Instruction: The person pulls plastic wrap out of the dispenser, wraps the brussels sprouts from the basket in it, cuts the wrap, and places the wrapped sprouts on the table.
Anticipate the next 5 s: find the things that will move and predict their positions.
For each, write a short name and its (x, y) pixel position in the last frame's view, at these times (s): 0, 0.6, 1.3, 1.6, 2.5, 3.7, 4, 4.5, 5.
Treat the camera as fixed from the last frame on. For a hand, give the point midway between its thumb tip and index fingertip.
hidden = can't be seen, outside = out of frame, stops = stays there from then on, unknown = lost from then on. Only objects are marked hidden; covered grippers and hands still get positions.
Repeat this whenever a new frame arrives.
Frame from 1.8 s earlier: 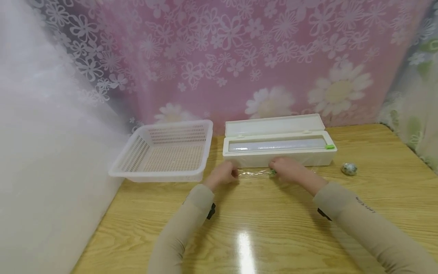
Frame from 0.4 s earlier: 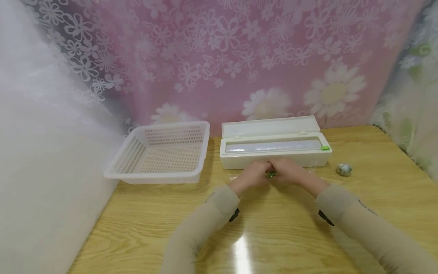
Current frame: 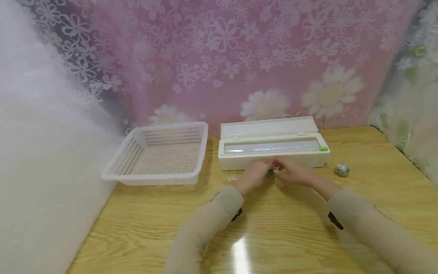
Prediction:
clear plastic wrap sheet: (274, 171) (278, 171) (279, 173) (280, 173) (285, 172) (265, 175) stops
left hand: (277, 175) (275, 176) (276, 176) (277, 176) (283, 174) (329, 151) (326, 151) (321, 154) (320, 154)
right hand: (278, 170) (307, 177) (309, 173) (309, 172) (324, 148) stops

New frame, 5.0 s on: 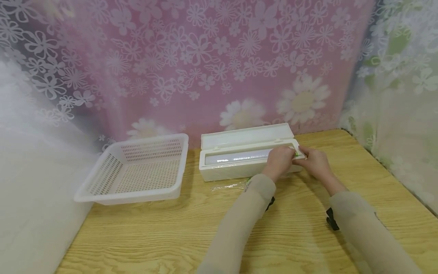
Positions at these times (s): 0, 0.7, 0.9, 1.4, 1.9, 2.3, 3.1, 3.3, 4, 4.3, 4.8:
green sliding cutter tab: (296, 154) (295, 155) (288, 155) (280, 156) (266, 157) (254, 158) (238, 160) (233, 161) (221, 162) (214, 163) (210, 163)
left hand: (296, 158) (295, 159) (287, 158) (278, 159) (264, 160) (256, 160) (241, 161) (236, 162) (225, 163) (218, 164) (215, 158)

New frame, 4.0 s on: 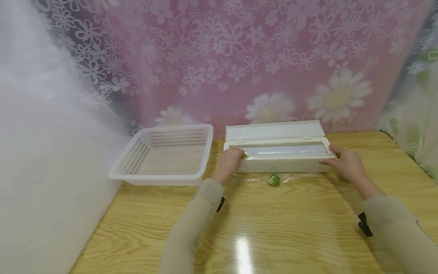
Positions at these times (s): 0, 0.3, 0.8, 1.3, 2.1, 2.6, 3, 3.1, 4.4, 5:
clear plastic wrap sheet: (279, 177) (279, 177) (279, 177) (279, 177) (279, 177) (279, 177) (281, 178) (281, 179) (285, 186) (283, 187)
green sliding cutter tab: (245, 156) (238, 156) (234, 156) (232, 157) (228, 156) stops
left hand: (249, 157) (241, 158) (239, 151) (239, 155) (234, 157) (246, 151) (270, 161) (273, 164) (250, 189) (279, 181)
right hand: (328, 153) (328, 153) (327, 153) (327, 153) (327, 152) (324, 161) (319, 173) (321, 177) (325, 204) (289, 182)

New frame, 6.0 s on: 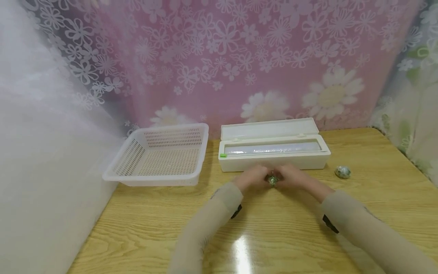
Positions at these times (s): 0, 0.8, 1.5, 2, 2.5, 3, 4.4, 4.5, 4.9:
green brussels sprout: (272, 180) (271, 188) (272, 185) (269, 186) (262, 198) (262, 202) (261, 200) (261, 201) (267, 203)
clear plastic wrap sheet: (273, 180) (271, 188) (271, 185) (267, 186) (264, 206) (262, 207) (262, 197) (262, 197) (271, 190)
left hand: (276, 181) (273, 188) (272, 183) (268, 191) (263, 195) (262, 198) (262, 196) (263, 196) (271, 201)
right hand: (279, 181) (277, 189) (275, 188) (274, 188) (273, 197) (270, 203) (267, 196) (268, 196) (272, 200)

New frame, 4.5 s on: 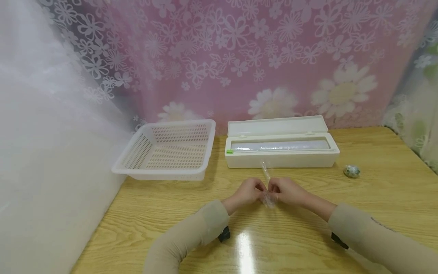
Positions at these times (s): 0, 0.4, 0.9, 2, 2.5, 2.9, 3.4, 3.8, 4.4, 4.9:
green brussels sprout: (267, 198) (273, 200) (273, 201) (275, 196) (274, 195) (274, 195) (274, 191) stops
clear plastic wrap sheet: (268, 194) (277, 188) (279, 190) (279, 190) (277, 191) stops
left hand: (270, 194) (277, 199) (277, 195) (279, 195) (279, 192) (278, 192) (277, 191) (276, 188) stops
right hand: (274, 194) (278, 198) (277, 197) (280, 196) (281, 192) (281, 190) (279, 190) (281, 189) stops

